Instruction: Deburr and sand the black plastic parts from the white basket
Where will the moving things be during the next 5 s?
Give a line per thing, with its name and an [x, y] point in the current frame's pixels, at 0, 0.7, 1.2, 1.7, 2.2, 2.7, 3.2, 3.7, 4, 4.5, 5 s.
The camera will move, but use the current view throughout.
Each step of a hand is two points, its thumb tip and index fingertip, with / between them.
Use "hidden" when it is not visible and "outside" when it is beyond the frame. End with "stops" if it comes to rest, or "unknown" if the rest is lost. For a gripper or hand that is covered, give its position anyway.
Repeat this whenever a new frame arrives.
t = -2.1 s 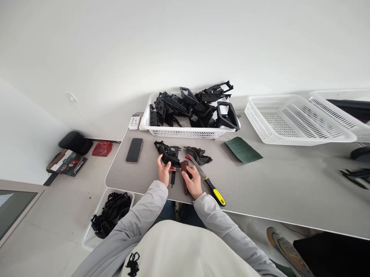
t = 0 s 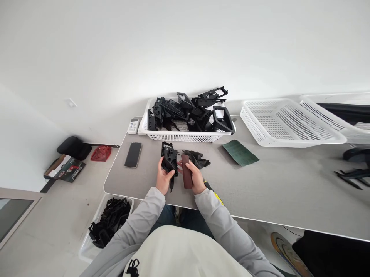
black plastic trim part: [169, 158] [178, 128] [163, 117] [159, 118] [161, 118] [169, 122] [169, 121] [161, 115] [161, 115] [169, 121] [158, 119]
reddish-brown sandpaper strip: [187, 172] [194, 132] [184, 121] [178, 126] [182, 125] [185, 124] [184, 123] [182, 123] [181, 125] [183, 125] [182, 148]
left hand: [174, 169]/[162, 156] [177, 130]/[166, 124] [157, 124]/[155, 124] [157, 124]/[154, 126] [157, 122]/[155, 124] [165, 122]/[158, 122] [170, 123]/[159, 121] [168, 122]/[156, 121] [168, 122]/[156, 122] [171, 122]/[159, 121] [157, 121]/[150, 118]
right hand: [185, 163]/[181, 159] [190, 127]/[185, 122] [181, 130]/[175, 122] [175, 134]/[169, 125] [177, 132]/[171, 125] [185, 122]/[180, 120] [182, 122]/[176, 119] [178, 129]/[172, 123] [178, 130]/[172, 124] [180, 125]/[174, 122] [178, 151]/[174, 141]

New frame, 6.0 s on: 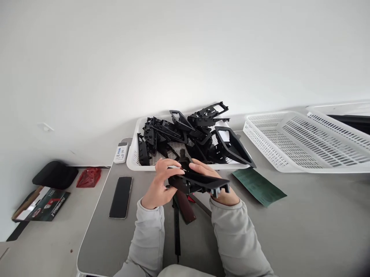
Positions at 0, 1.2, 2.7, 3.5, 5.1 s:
black plastic trim part: [198, 182] [178, 180] [178, 184] [172, 175] [185, 188]
dark wiping cloth: [186, 162] [194, 157] [194, 153] [192, 171] [189, 175]
left hand: [179, 181]/[183, 173] [179, 169]/[176, 155] [174, 165]/[175, 157] [166, 164]/[164, 150] [184, 172]/[183, 156]
right hand: [191, 169]/[188, 166] [193, 157]/[192, 154] [189, 162]/[183, 155] [197, 165]/[188, 162] [183, 169]/[179, 173]

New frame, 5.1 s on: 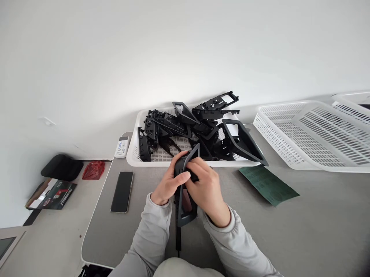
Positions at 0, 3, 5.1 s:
dark wiping cloth: [192, 172] [206, 163] [189, 174]
right hand: [186, 167]/[181, 171] [205, 156]/[200, 151] [184, 169]/[179, 168]

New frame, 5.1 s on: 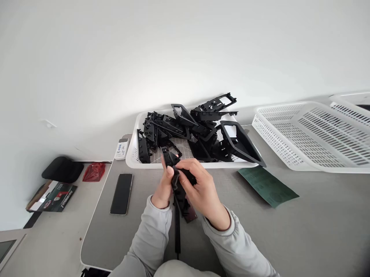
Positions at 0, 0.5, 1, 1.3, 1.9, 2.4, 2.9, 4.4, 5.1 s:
black plastic trim part: hidden [178, 183] [182, 184] [181, 185] [174, 182] [178, 182] [170, 177] [173, 181] [175, 183]
dark wiping cloth: [187, 176] [200, 168] [203, 167] [198, 170] [195, 177] [200, 177] [203, 176] [196, 181] [197, 176]
right hand: [181, 171]/[176, 170] [190, 163]/[186, 157] [196, 161]/[189, 156] [193, 169]/[181, 167] [191, 172]/[180, 170] [194, 170]/[184, 169] [197, 168]/[187, 166] [193, 168]/[182, 166] [193, 167]/[182, 166]

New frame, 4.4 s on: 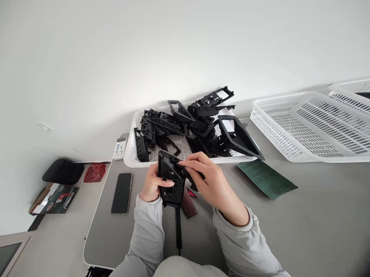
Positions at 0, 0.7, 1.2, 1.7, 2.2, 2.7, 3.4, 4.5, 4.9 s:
black plastic trim part: [171, 178] [174, 180] [167, 176] [167, 174] [167, 172] [167, 172] [161, 170] [168, 176] [158, 169]
dark wiping cloth: [194, 178] [195, 173] [192, 179] [195, 181] [191, 185] [195, 187] [197, 178] [191, 183] [200, 191]
left hand: [175, 182]/[170, 169] [181, 181]/[177, 171] [169, 173]/[163, 166] [162, 170]/[156, 161] [167, 170]/[159, 163] [172, 167]/[164, 161] [161, 163]/[153, 158] [168, 177]/[161, 162] [149, 166]/[146, 159]
right hand: [191, 165]/[180, 164] [191, 164]/[180, 164] [186, 168]/[177, 167] [184, 168]/[178, 168] [182, 170]/[177, 172] [184, 175]/[177, 177] [187, 168]/[182, 170] [183, 167]/[177, 168] [187, 176]/[184, 180]

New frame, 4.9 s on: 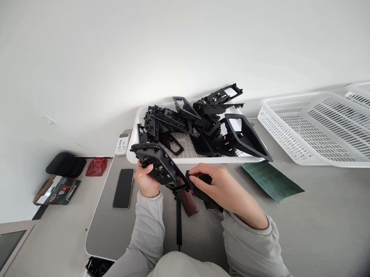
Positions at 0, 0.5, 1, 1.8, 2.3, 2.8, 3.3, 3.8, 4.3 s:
black plastic trim part: [161, 165] [160, 165] [171, 171] [174, 172] [177, 174] [178, 176] [177, 176] [173, 175] [169, 172]
dark wiping cloth: [203, 189] [196, 188] [200, 172] [193, 176] [195, 173] [189, 175] [206, 168] [197, 174] [189, 177]
left hand: [152, 162]/[149, 155] [155, 164]/[149, 157] [173, 169]/[165, 157] [165, 154]/[169, 146] [175, 156]/[172, 142] [177, 157]/[178, 145] [169, 155]/[170, 146] [158, 153]/[160, 142] [148, 151]/[150, 142]
right hand: [191, 174]/[187, 178] [185, 175]/[182, 179] [194, 160]/[191, 162] [184, 164]/[179, 164] [189, 168]/[181, 169] [193, 164]/[180, 165] [209, 160]/[197, 164] [196, 165]/[197, 161] [182, 170]/[175, 165]

